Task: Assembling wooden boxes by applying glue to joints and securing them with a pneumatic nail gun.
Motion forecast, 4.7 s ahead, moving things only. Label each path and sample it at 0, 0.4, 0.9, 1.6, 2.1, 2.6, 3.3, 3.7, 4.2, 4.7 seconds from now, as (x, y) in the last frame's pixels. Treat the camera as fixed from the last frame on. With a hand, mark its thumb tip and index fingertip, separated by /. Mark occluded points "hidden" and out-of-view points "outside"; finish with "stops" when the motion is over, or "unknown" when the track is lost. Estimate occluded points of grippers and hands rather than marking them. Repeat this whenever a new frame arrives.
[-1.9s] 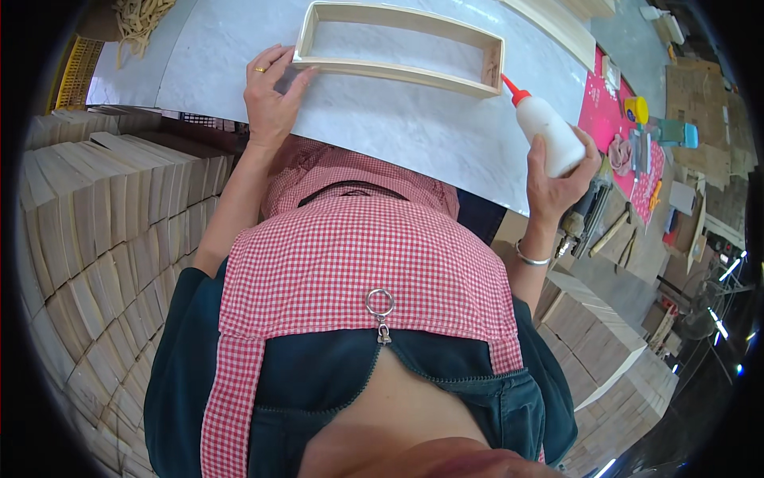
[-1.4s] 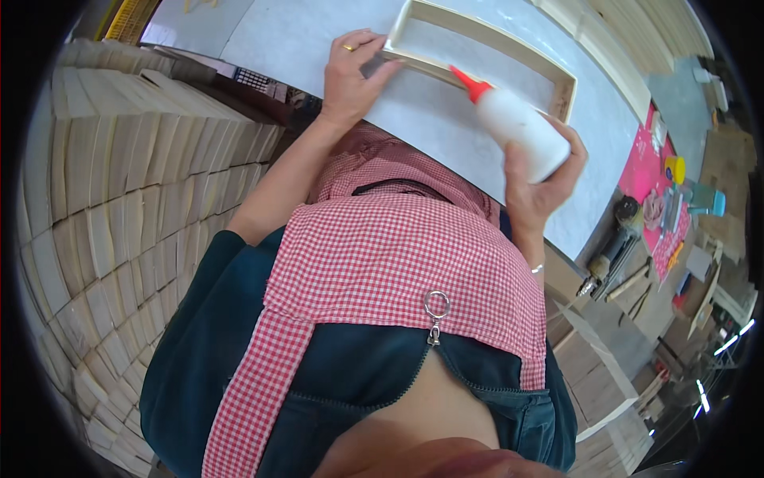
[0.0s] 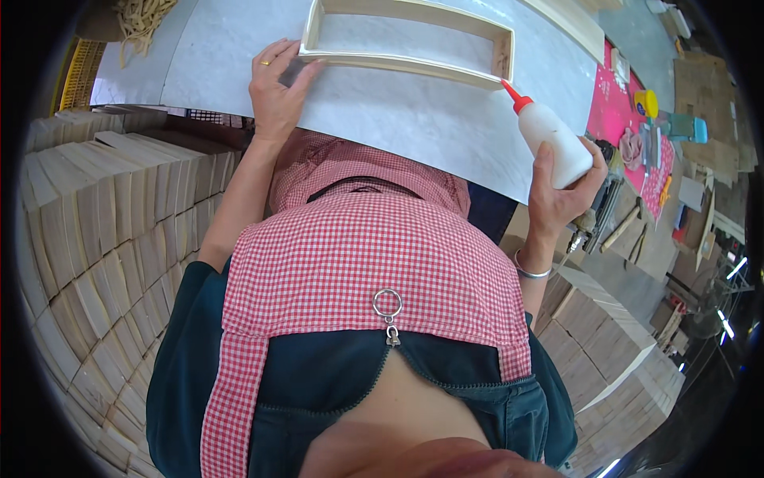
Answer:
rectangular wooden box frame: (409, 41) (409, 41) (436, 7) outside outside outside (441, 52) (437, 51) (441, 45) (445, 46)
white glue bottle with red nozzle: (552, 141) (596, 123) (623, 84) (620, 94) stops
crumpled pink rag: (632, 149) (632, 149) (632, 149) (632, 149) (632, 149) (632, 149) (629, 152) (591, 83) (352, 67) (337, 68)
left hand: (320, 65)/(304, 43) (314, 70)/(301, 11) outside/(337, 28) (302, 1)/(375, 45) (312, 8)/(383, 61) (319, 16)/(378, 71) (360, 94)/(336, 23) (357, 99)/(334, 26) (360, 85)/(343, 20) (372, 86)/(352, 22)
right hand: (543, 144)/(581, 138) (594, 129)/(612, 140) (617, 80)/(629, 93) (556, 78)/(568, 71) (423, 25)/outside (410, 36)/outside (628, 133)/(640, 137) (595, 80)/(609, 76) (360, 76)/(360, 68) (347, 69)/(347, 60)

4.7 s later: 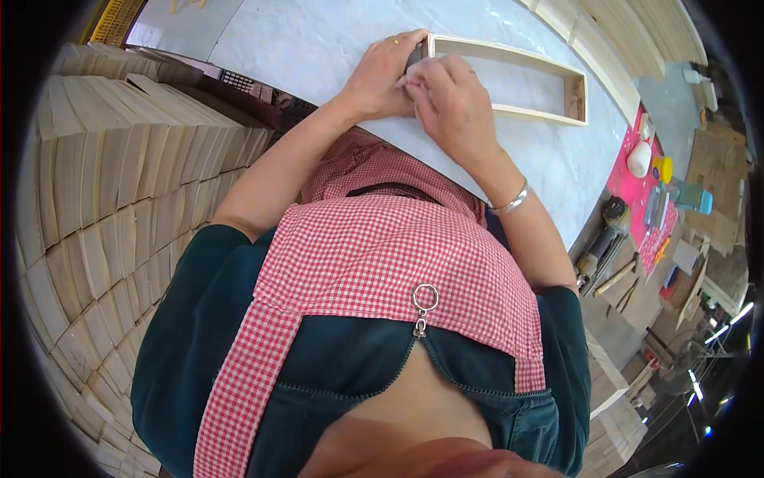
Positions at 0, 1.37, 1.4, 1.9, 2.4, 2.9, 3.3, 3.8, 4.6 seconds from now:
crumpled pink rag: (413, 79) (578, 90) (581, 93) (592, 89) (598, 76) (485, 31) (413, 70) (579, 102) (607, 82)
right hand: (421, 83)/(425, 75) (587, 76)/(591, 73) (585, 80)/(589, 76) (603, 87)/(606, 78) (590, 68)/(594, 78) (472, 25)/(483, 23) (413, 76)/(420, 68) (564, 99)/(570, 96) (589, 66)/(593, 70)

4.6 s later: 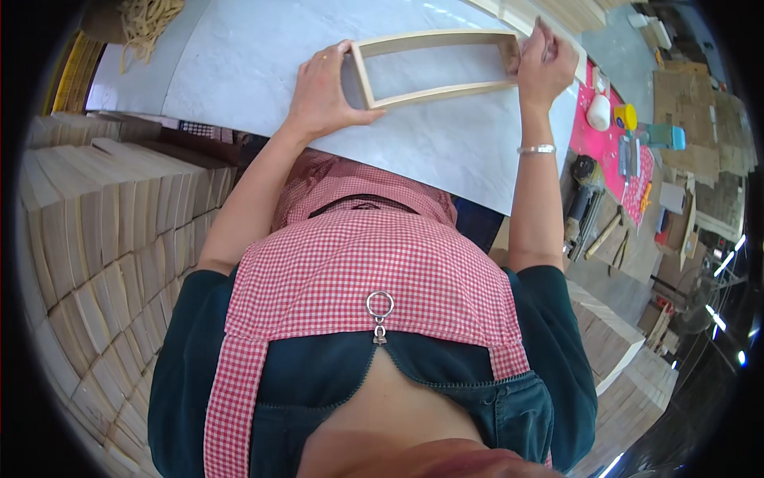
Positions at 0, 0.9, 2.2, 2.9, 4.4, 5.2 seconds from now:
white glue bottle with red nozzle: (599, 111) (599, 111) (618, 98) (431, 68) (471, 54) (552, 118)
crumpled pink rag: (543, 43) (503, 97) (618, 156) stops
left hand: (378, 106)/(352, 41) (358, 92)/(339, 44) (426, 105)/(437, 83) (434, 143)/(436, 107) (429, 142)/(432, 112) (425, 140)/(426, 112)
right hand: (521, 33)/(527, 36) (507, 116)/(509, 110) (623, 106)/(633, 114) (430, 77)/(461, 44) (462, 61)/(499, 37) (540, 120)/(576, 113)

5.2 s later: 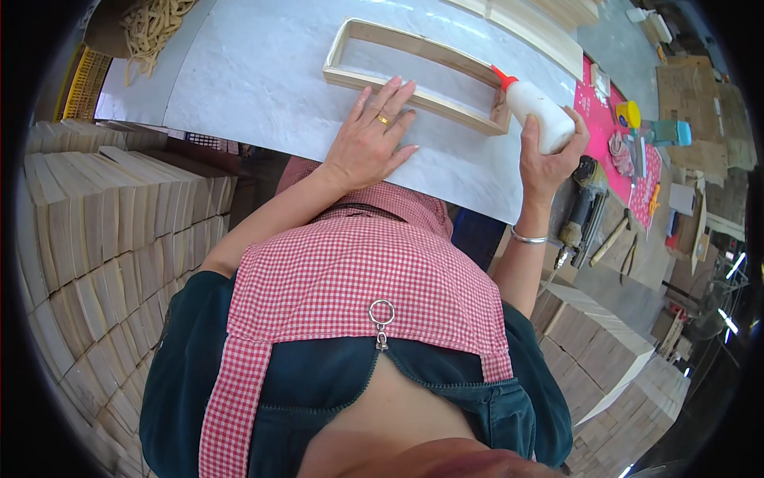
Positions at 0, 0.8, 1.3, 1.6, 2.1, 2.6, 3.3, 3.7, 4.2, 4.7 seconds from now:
white glue bottle with red nozzle: (538, 115) (550, 171) (434, 114) (392, 100) (466, 133) (544, 132) (606, 137) (599, 115) stops
left hand: (411, 146)/(410, 118) (411, 144)/(409, 116) (415, 149)/(418, 123) (412, 152)/(417, 128) (416, 148)/(413, 126) (412, 147)/(406, 129) (400, 150)/(401, 128) (380, 148)/(389, 129) (380, 130)/(380, 123) (396, 137)/(391, 134)
right hand: (528, 119)/(566, 109) (539, 177)/(577, 169) (423, 131)/(470, 96) (384, 113)/(418, 74) (455, 143)/(498, 118) unknown

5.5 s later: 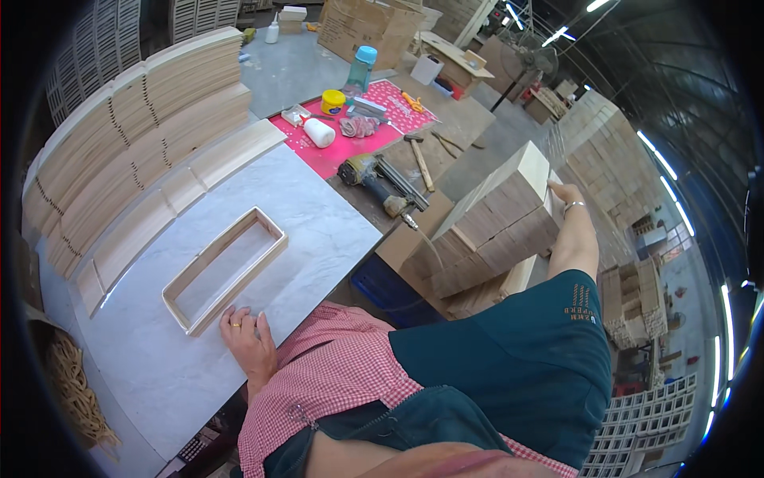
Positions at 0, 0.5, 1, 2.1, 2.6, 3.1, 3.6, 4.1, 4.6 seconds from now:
thin rectangular wooden panel: hidden (534, 172) (530, 162) (204, 286) (213, 273) (214, 277) (214, 276) (221, 265) (223, 265)
left hand: (262, 319)/(257, 320) (257, 315)/(253, 313) (259, 317)/(254, 313) (174, 334)/(175, 320) (194, 335)/(182, 330) (191, 330)/(184, 329) (192, 331)/(185, 330) (188, 337)/(180, 334) (186, 343)/(179, 340)
right hand: (547, 183)/(562, 193) (530, 142)/(545, 156) (519, 151)/(534, 162) (268, 257)/(223, 233) (265, 240)/(226, 219) (268, 244)/(233, 223) (259, 241)/(228, 224) (298, 229)/(292, 218) (290, 235)/(290, 234)

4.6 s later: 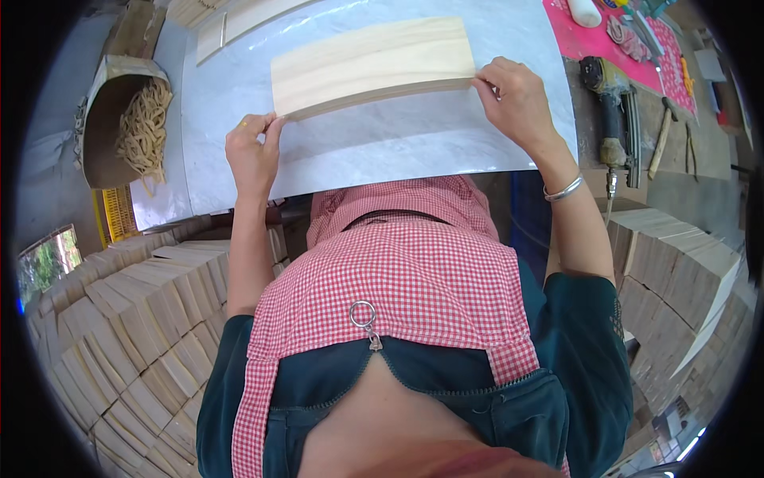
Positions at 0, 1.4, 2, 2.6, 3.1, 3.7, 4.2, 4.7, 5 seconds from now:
left hand: (280, 122)/(274, 115) (422, 95)/(403, 67) (418, 93)/(399, 65) (422, 93)/(400, 65) (435, 91)/(411, 66) (437, 92)/(414, 67) (434, 91)/(412, 65) (438, 91)/(415, 63) (448, 85)/(422, 60)
right hand: (481, 79)/(482, 78) (460, 44)/(460, 49) (468, 73)/(468, 85) (474, 96)/(477, 94) (474, 88)/(474, 86) (478, 91)/(480, 97) (479, 65)/(478, 68) (457, 53)/(460, 46) (599, 112)/(627, 106)

